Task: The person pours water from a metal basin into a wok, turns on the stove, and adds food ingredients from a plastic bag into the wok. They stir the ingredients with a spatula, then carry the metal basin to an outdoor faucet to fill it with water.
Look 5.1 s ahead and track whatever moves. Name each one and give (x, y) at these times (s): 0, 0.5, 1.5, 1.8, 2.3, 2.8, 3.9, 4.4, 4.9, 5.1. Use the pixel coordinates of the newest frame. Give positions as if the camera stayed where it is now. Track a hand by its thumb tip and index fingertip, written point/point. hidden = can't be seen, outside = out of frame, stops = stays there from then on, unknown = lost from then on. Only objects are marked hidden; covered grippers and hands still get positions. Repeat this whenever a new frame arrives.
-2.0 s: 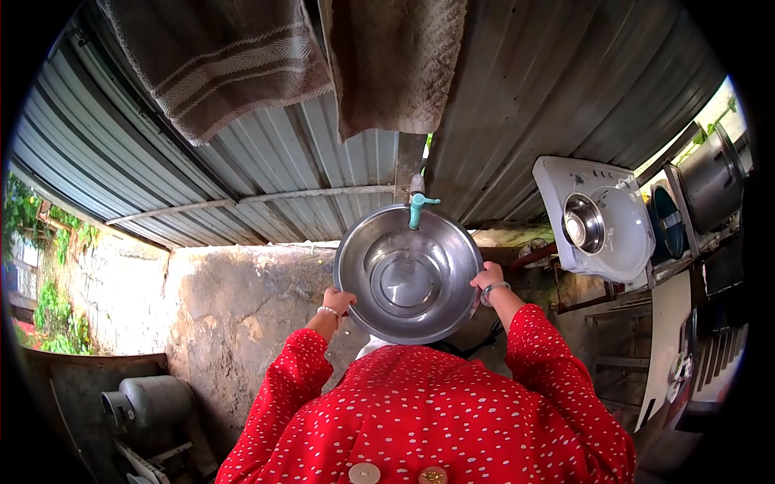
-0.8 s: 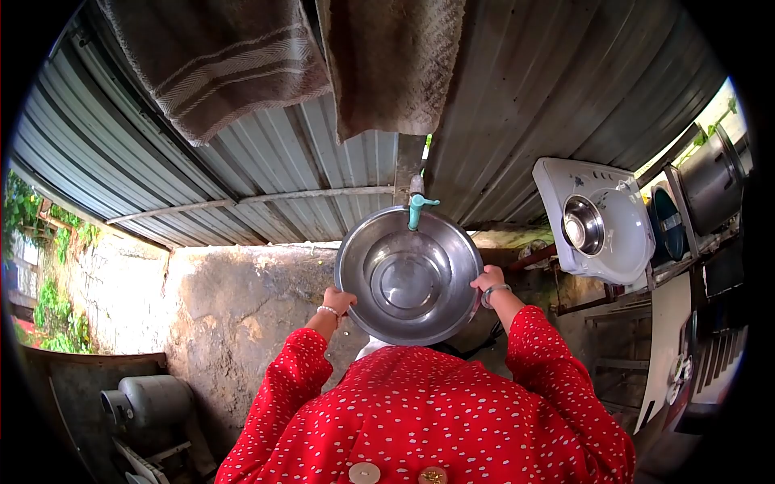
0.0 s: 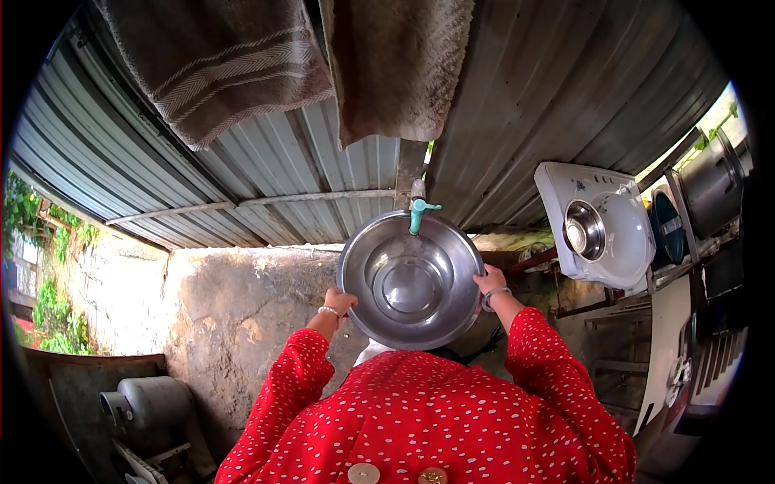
left hand: (356, 299)/(353, 299) (354, 299)/(349, 299) (354, 297)/(348, 295) (353, 296)/(348, 296) (354, 296)/(348, 296) (353, 297)/(348, 296) (351, 296)/(346, 294) (349, 297)/(343, 294) stops

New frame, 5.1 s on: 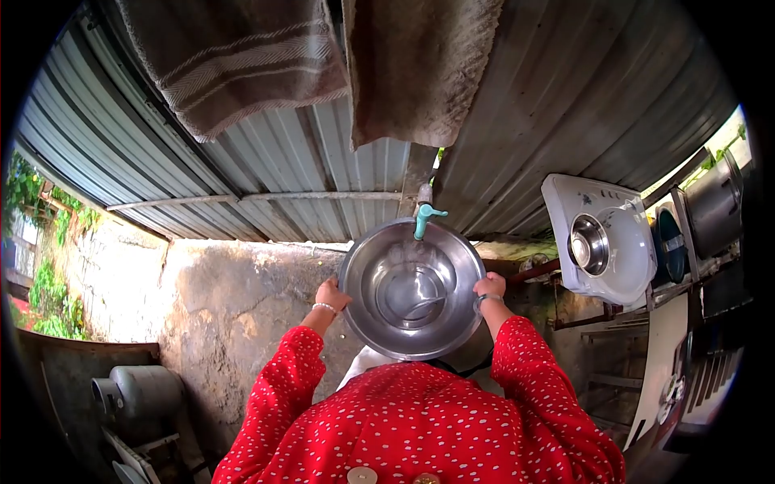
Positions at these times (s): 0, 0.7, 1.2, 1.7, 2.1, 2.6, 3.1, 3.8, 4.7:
left hand: (346, 297)/(342, 289) (342, 282)/(336, 279) (343, 281)/(336, 279) stops

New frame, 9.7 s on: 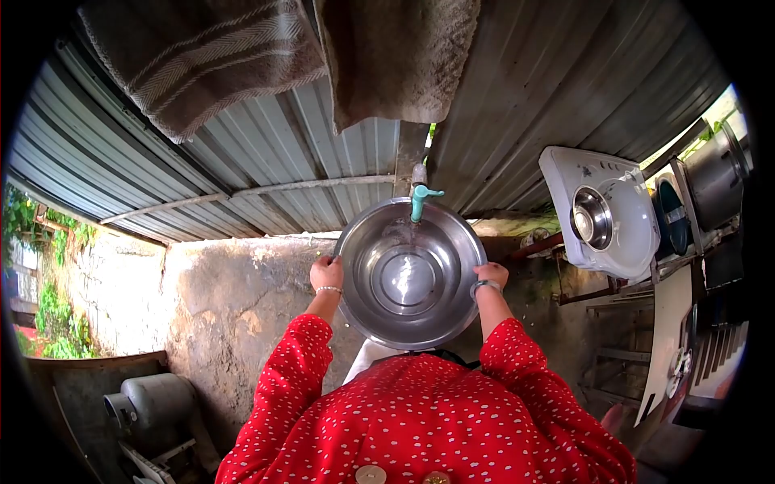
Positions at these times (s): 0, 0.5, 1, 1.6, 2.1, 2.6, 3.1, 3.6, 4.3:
left hand: (339, 258)/(335, 263) (341, 263)/(337, 263) (339, 268)/(337, 266) (339, 266)/(337, 266) (338, 265)/(336, 265) (340, 274)/(339, 273) (346, 281)/(345, 279) stops

